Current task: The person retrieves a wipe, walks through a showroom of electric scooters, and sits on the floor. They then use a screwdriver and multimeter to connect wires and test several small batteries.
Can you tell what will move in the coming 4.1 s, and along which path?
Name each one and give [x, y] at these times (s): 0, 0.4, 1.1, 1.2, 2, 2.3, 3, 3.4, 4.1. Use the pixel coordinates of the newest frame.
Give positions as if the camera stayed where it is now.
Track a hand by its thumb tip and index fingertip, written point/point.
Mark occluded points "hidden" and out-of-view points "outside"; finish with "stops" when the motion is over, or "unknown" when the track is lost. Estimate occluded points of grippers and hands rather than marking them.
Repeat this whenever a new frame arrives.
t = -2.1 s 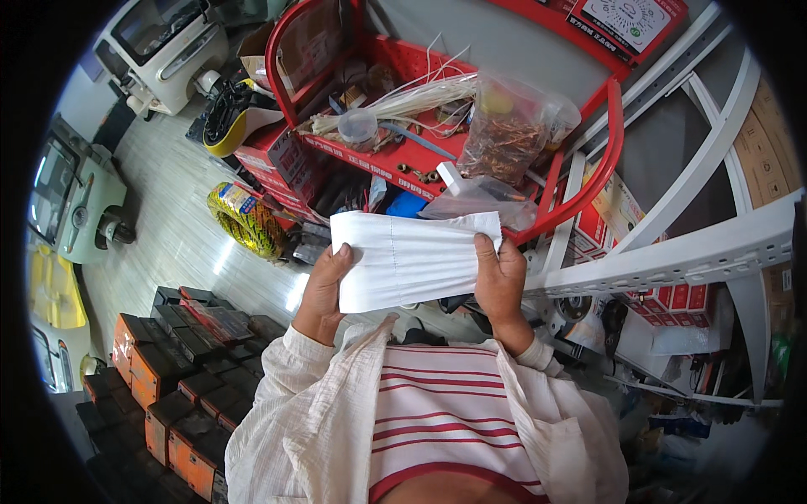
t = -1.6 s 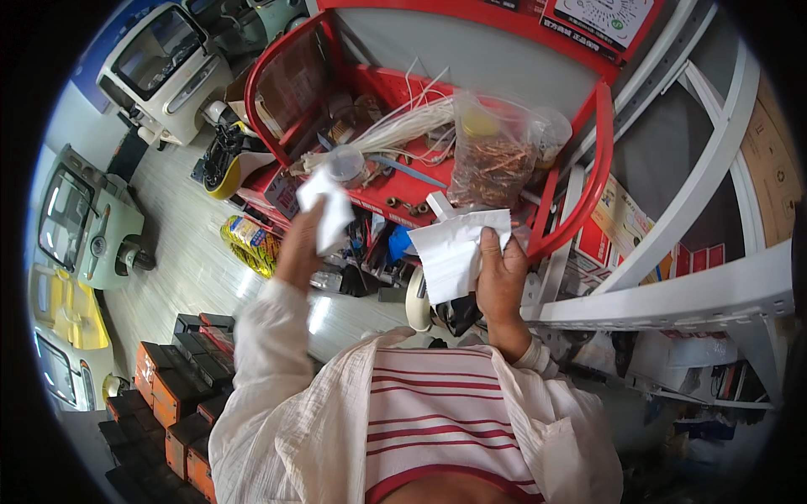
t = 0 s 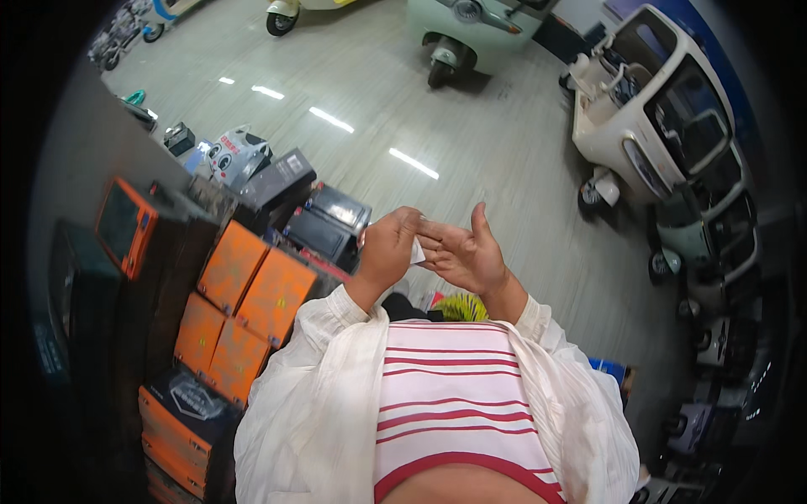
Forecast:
white tissue sheet: [415, 252] [428, 96] outside outside outside outside outside outside outside
left hand: [417, 213]/[418, 219] [426, 101]/[425, 89] outside outside outside outside outside outside outside
right hand: [483, 201]/[407, 223] [498, 75]/[443, 75] outside outside outside outside outside outside outside

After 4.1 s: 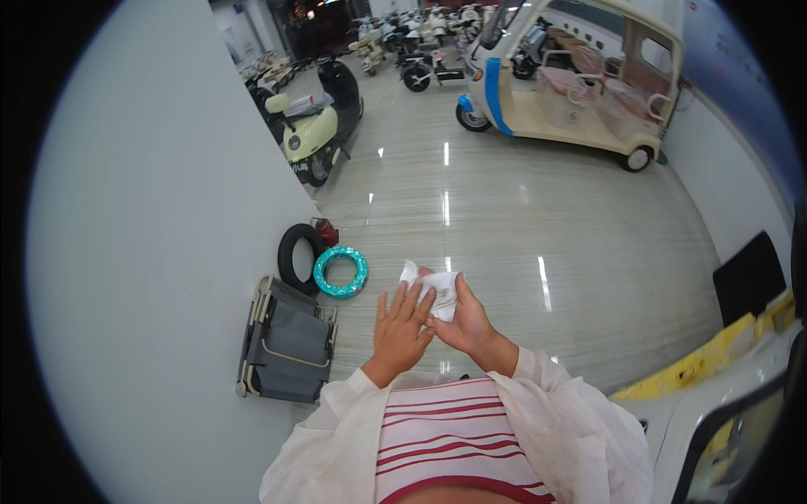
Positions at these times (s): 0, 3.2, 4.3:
white tissue sheet: [432, 290] [397, 34] [357, 38]
right hand: [460, 273]/[421, 271] [398, 34]/[397, 33] [357, 38]/[356, 38]

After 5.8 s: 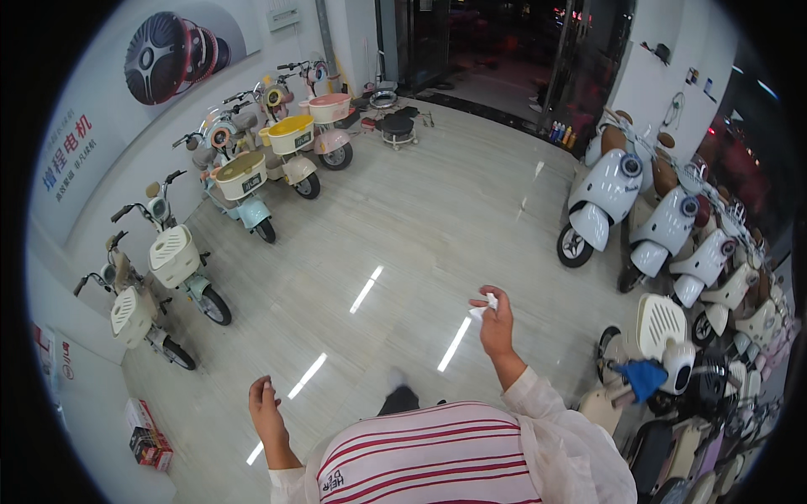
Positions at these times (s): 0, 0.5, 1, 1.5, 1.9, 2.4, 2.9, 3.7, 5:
white tissue sheet: [487, 304] hidden hidden hidden hidden [408, 68] [400, 87] [391, 111] [387, 113]
left hand: [268, 383]/[269, 377] [333, 157]/[335, 159] [350, 107]/[350, 111] [350, 84]/[350, 87] [362, 68]/[362, 70] [351, 66]/[351, 69] [352, 58]/[352, 60] [359, 99]/[359, 101] [351, 91]/[350, 91]
right hand: [489, 312]/[488, 293] [536, 287]/[538, 280] [480, 180]/[482, 179] [449, 127]/[448, 126] [469, 111]/[471, 110] [404, 64]/[405, 67] [412, 70]/[412, 73] [387, 110]/[390, 110] [387, 125]/[389, 126]

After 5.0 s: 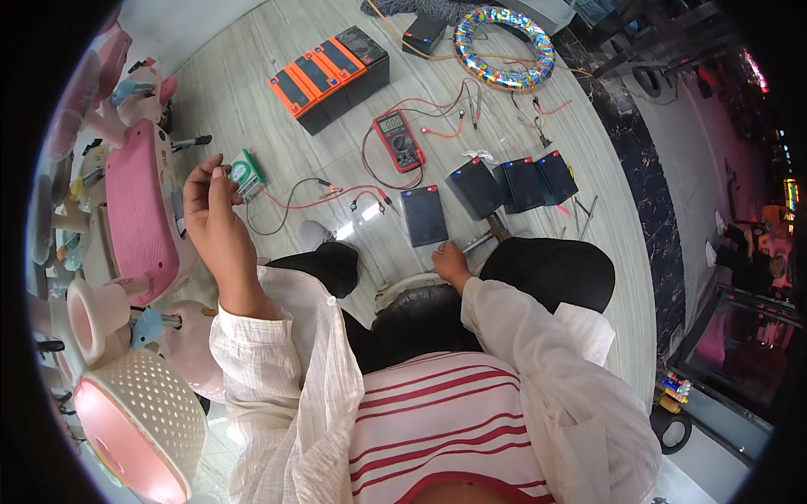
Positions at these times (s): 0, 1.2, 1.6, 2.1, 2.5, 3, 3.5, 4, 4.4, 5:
small black battery: [425, 215] [425, 215] [428, 222] [428, 220] [426, 219] [396, 220] [381, 222] [381, 222] [381, 222] [372, 214]
red multimeter: [398, 141] [398, 141] [398, 141] [398, 141] [398, 141] [398, 141] [401, 141] [442, 121] stops
large orange-topped battery: [294, 96] [294, 96] [294, 96] [294, 96] [294, 96] [294, 96] [294, 96] [298, 99] [299, 104] [295, 129]
left hand: [217, 171]/[221, 159] [226, 129]/[232, 127] [343, 201]/[346, 185] [297, 224]/[296, 218] [268, 269]/[265, 265] [297, 213]/[294, 205] [301, 186]/[302, 173] [281, 86]/[267, 76] [287, 94]/[270, 99] [307, 191]/[304, 184]
right hand: [434, 252]/[441, 250] [438, 229]/[461, 217] [429, 222]/[445, 207] [431, 221]/[447, 207] [426, 220]/[445, 205] [395, 223]/[412, 200] [401, 165]/[416, 131] [424, 143]/[435, 126] [386, 194]/[399, 176] [370, 237]/[391, 192]

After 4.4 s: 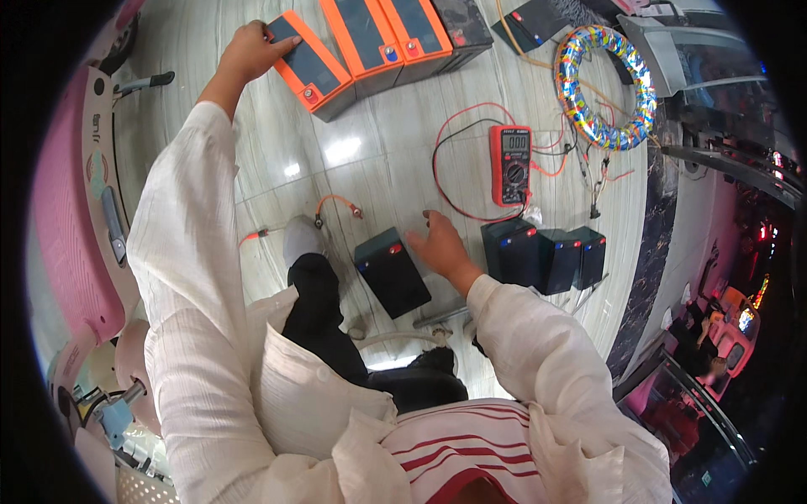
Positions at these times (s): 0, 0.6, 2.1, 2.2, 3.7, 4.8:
small black battery: [391, 272] [378, 260] [361, 241] [362, 241] [317, 265] [317, 265]
large orange-topped battery: [308, 63] [294, 126] stops
short orange jumper wire: [334, 198] [334, 198] [334, 198] [334, 198] hidden [310, 254]
left hand: [292, 41]/[261, 41] [293, 205]/[290, 189] [259, 160]/[239, 150] [265, 146]/[238, 130] [307, 233]/[313, 215] [282, 226]/[293, 228]
right hand: [405, 238]/[426, 212] [372, 287]/[414, 242] [368, 270]/[403, 214] [370, 271]/[405, 215] [320, 200]/[342, 188] [342, 240]/[339, 238]

